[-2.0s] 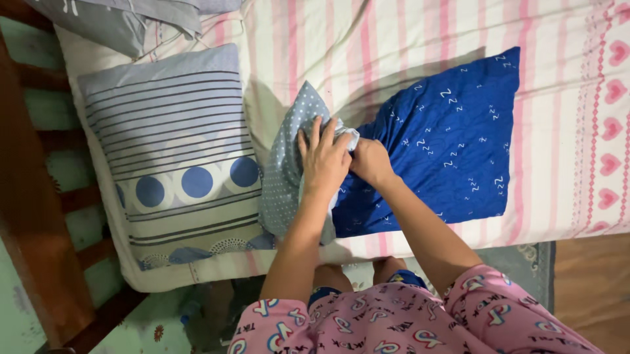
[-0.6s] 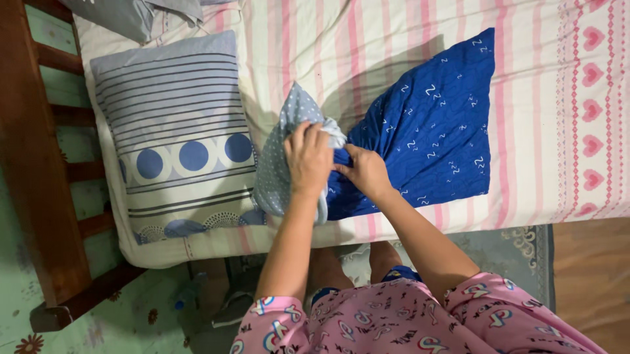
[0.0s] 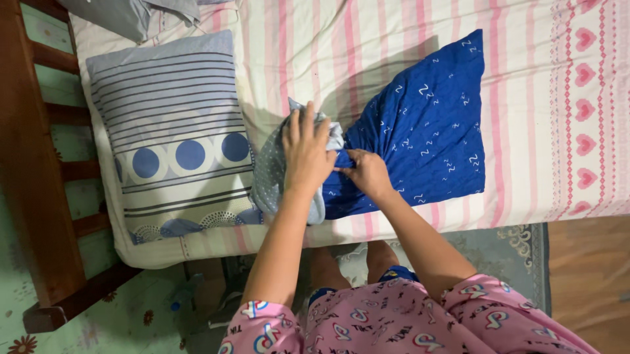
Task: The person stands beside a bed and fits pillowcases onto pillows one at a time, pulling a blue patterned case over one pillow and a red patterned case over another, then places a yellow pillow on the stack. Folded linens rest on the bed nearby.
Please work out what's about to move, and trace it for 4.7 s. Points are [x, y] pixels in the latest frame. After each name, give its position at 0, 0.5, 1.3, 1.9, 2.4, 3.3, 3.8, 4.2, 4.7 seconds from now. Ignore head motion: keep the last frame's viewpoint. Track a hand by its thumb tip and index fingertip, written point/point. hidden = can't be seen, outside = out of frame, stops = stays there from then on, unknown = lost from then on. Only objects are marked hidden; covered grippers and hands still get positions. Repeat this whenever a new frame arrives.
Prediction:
dark blue pillow with Z pattern: [404, 143] [391, 144] [349, 157] stops
gray-blue polka dot pillowcase: [283, 169] [270, 184] [291, 164] [290, 161] [296, 157] [252, 221] [258, 229] [260, 245] [225, 167]
left hand: [323, 146]/[322, 120] [246, 143]/[228, 138] [263, 190]/[251, 181] [266, 204]/[267, 205] [257, 192]/[262, 193] [156, 223]/[166, 225] [214, 199]/[224, 202] [240, 198]/[242, 177] [6, 134]/[53, 127]
right hand: [335, 170]/[340, 153] [354, 171]/[358, 160] [321, 170]/[326, 165] [301, 176]/[307, 153] [365, 179]/[368, 156] [252, 168]/[256, 144] [267, 172]/[260, 168] [251, 185]/[246, 148] [361, 167]/[353, 151]

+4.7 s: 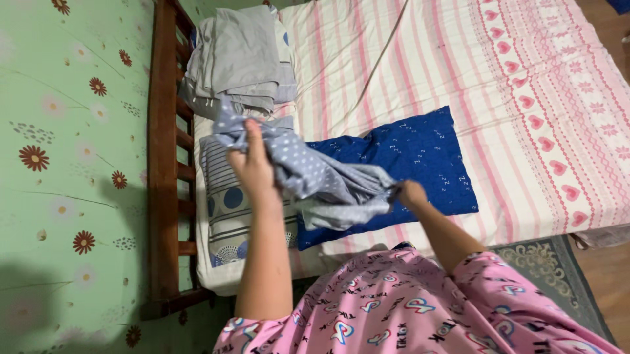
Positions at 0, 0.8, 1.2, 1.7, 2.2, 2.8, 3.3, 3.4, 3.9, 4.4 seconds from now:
gray-blue polka dot pillowcase: [310, 177] [341, 160] [364, 172] [371, 167] [427, 133] [422, 172] [394, 187] [401, 188] [411, 188] [489, 171]
left hand: [250, 128]/[259, 131] [276, 90]/[293, 95] [361, 102]/[372, 111] [330, 204]/[339, 182] [370, 173]/[355, 145] [338, 221]/[327, 206] [391, 198]/[387, 182] [390, 191]/[383, 175] [455, 222]/[451, 209] [508, 217]/[506, 207]
right hand: [394, 191]/[386, 181] [392, 202]/[393, 193] [339, 185]/[335, 160] [406, 116]/[391, 123] [413, 123]/[399, 126] [463, 137]/[446, 137] [430, 157]/[413, 160] [438, 165]/[418, 170] [479, 202]/[453, 201] [564, 148]/[548, 143]

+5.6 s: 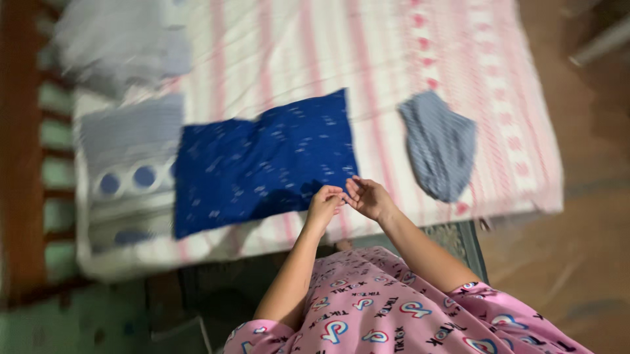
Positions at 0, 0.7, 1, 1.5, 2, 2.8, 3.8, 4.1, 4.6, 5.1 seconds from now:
zippered pillowcase with stripes and circles: [131, 172] [131, 172] [131, 172] [132, 170] [41, 126] [199, 142] [293, 126] [290, 128] [230, 102] [255, 130]
left hand: [340, 194]/[341, 189] [210, 229]/[213, 229] [205, 230]/[202, 232] [183, 214]/[184, 218] [130, 155]/[118, 150] [262, 180]/[256, 151] [226, 173]/[224, 175] [250, 162]/[254, 161] [261, 172]/[258, 166] [286, 203]/[288, 196]
right hand: [358, 176]/[351, 174] [260, 209]/[255, 209] [242, 226]/[240, 226] [245, 220]/[247, 218] [229, 178]/[230, 172] [283, 137]/[283, 138] [352, 124]/[338, 119] [327, 143]/[310, 145] [307, 107]/[298, 108] [324, 180]/[325, 166]

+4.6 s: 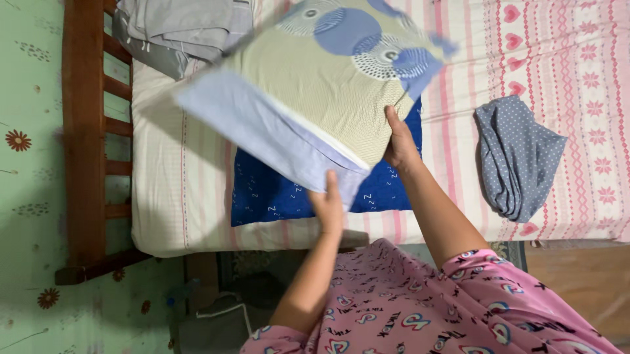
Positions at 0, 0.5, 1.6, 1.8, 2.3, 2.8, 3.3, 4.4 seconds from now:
zippered pillowcase with stripes and circles: [315, 98] [326, 126] [322, 120] [311, 118] [316, 123] stops
left hand: [331, 173]/[326, 165] [342, 202]/[344, 195] [286, 176]/[285, 172] [291, 183]/[290, 181] [300, 195]/[295, 185] [297, 198]/[293, 184] [291, 192]/[292, 183] [292, 188]/[295, 187]
right hand: [390, 108]/[374, 106] [385, 183]/[387, 168] [322, 203]/[317, 192] [305, 189]/[302, 174] [309, 201]/[306, 197] [303, 203]/[298, 197] [305, 201]/[302, 197] [296, 193]/[298, 189]

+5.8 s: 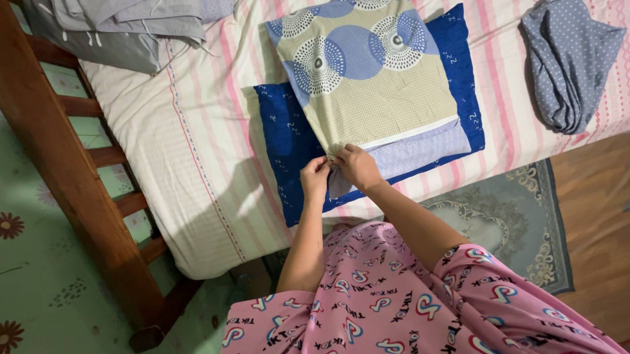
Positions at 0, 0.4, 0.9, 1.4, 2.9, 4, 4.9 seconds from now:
zippered pillowcase with stripes and circles: [369, 87] [370, 86] [369, 85] [368, 86] [363, 85] [355, 88] [372, 85]
red and black patterned pillow: hidden hidden hidden hidden hidden [379, 147] [376, 126]
left hand: [331, 159]/[329, 154] [330, 161]/[330, 157] [334, 160]/[331, 160] [333, 160]/[329, 159] [400, 138]/[397, 135] [411, 178]/[410, 178] [402, 130]/[406, 115]
right hand: [336, 162]/[340, 159] [337, 162]/[340, 157] [339, 155]/[339, 162] [338, 153]/[338, 154] [408, 119]/[406, 128] [415, 130]/[428, 126] [427, 128]/[423, 117]

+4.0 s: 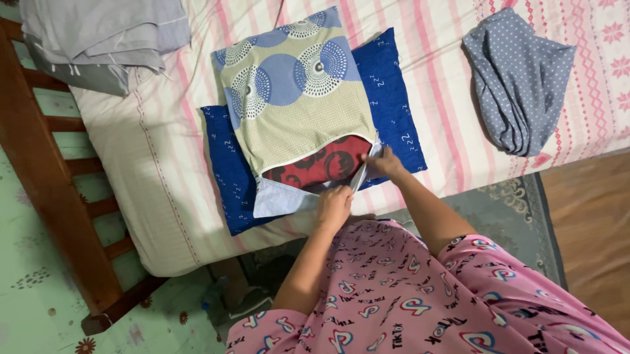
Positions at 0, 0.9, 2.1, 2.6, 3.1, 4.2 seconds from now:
zippered pillowcase with stripes and circles: [297, 110] [290, 111] [295, 166] [291, 177] [279, 179] [298, 174]
red and black patterned pillow: [320, 165] [302, 148] [310, 128] [299, 126] [374, 141] [345, 153]
left hand: [351, 197]/[350, 196] [313, 154]/[315, 140] [271, 185]/[258, 169] [183, 194]/[173, 194] [263, 168]/[255, 169] [252, 159]/[255, 154]
right hand: [358, 150]/[378, 145] [357, 149]/[350, 140] [358, 99]/[354, 80] [395, 74]/[402, 48] [294, 183]/[286, 130] [341, 126]/[344, 120]

